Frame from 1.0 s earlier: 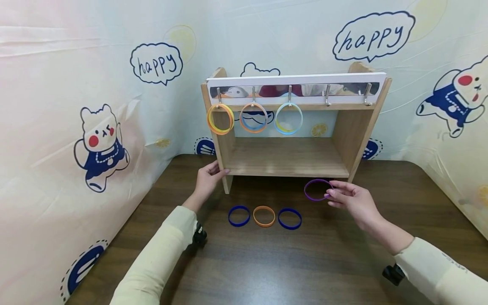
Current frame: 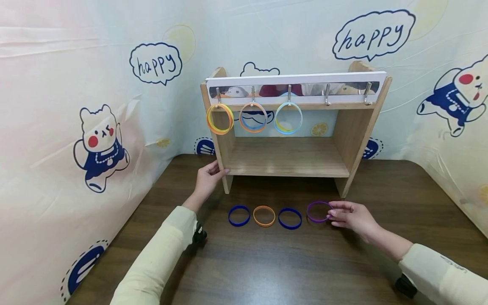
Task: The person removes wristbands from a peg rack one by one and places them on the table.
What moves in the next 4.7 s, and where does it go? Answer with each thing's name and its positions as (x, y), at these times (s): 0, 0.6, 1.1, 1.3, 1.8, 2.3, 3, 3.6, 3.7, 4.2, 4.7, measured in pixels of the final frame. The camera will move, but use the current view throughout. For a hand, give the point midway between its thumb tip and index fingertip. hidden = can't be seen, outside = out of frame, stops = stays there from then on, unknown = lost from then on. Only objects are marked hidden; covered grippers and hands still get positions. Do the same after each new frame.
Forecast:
right hand: (324, 208) (321, 213) (319, 215) (319, 215) (320, 215) (321, 216) (317, 184) (306, 151) (305, 146) (297, 132) (293, 127)

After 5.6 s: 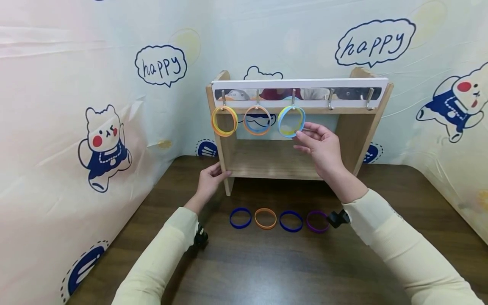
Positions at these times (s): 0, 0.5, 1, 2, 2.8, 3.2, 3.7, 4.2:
light blue wristband: (292, 122) (295, 121) (297, 119) (315, 151) (328, 186) (338, 199) (350, 213) (350, 222)
right hand: (292, 128) (297, 124) (301, 120) (319, 151) (331, 185) (342, 198) (352, 210) (351, 220)

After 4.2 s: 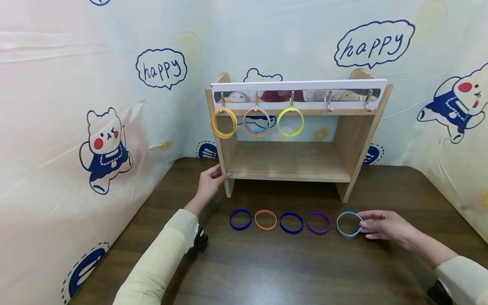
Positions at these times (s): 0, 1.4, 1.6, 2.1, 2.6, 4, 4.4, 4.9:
yellow wristband: (291, 122) (291, 122) (291, 122) (291, 122) (291, 122) (293, 123) (294, 121) (279, 163)
right hand: (351, 222) (354, 226) (355, 221) (343, 185) (314, 153) (295, 125) (298, 122) (282, 163)

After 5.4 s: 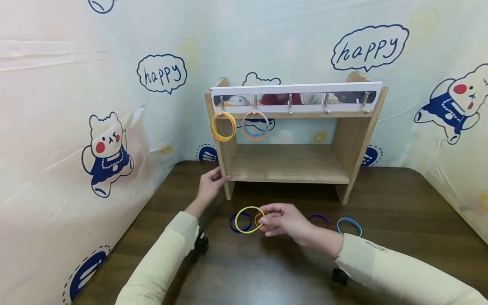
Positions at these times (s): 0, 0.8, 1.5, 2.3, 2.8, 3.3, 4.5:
yellow wristband: (250, 219) (240, 242) (239, 244) stops
right hand: (253, 218) (239, 239) (239, 242) (244, 225) (252, 184) (263, 145) (258, 130)

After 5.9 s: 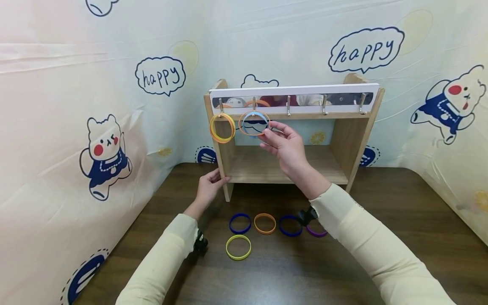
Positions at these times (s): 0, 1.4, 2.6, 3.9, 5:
orange wristband: (254, 124) (258, 172) (264, 225) (268, 248) (268, 248)
right hand: (260, 126) (265, 170) (269, 222) (272, 244) (271, 246)

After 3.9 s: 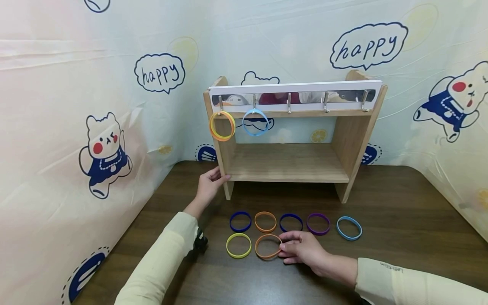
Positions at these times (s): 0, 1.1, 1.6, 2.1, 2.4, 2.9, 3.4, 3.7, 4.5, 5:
right hand: (272, 243) (271, 245) (273, 243) (271, 216) (267, 196) (265, 157) (261, 136) (261, 129) (257, 126) (258, 124)

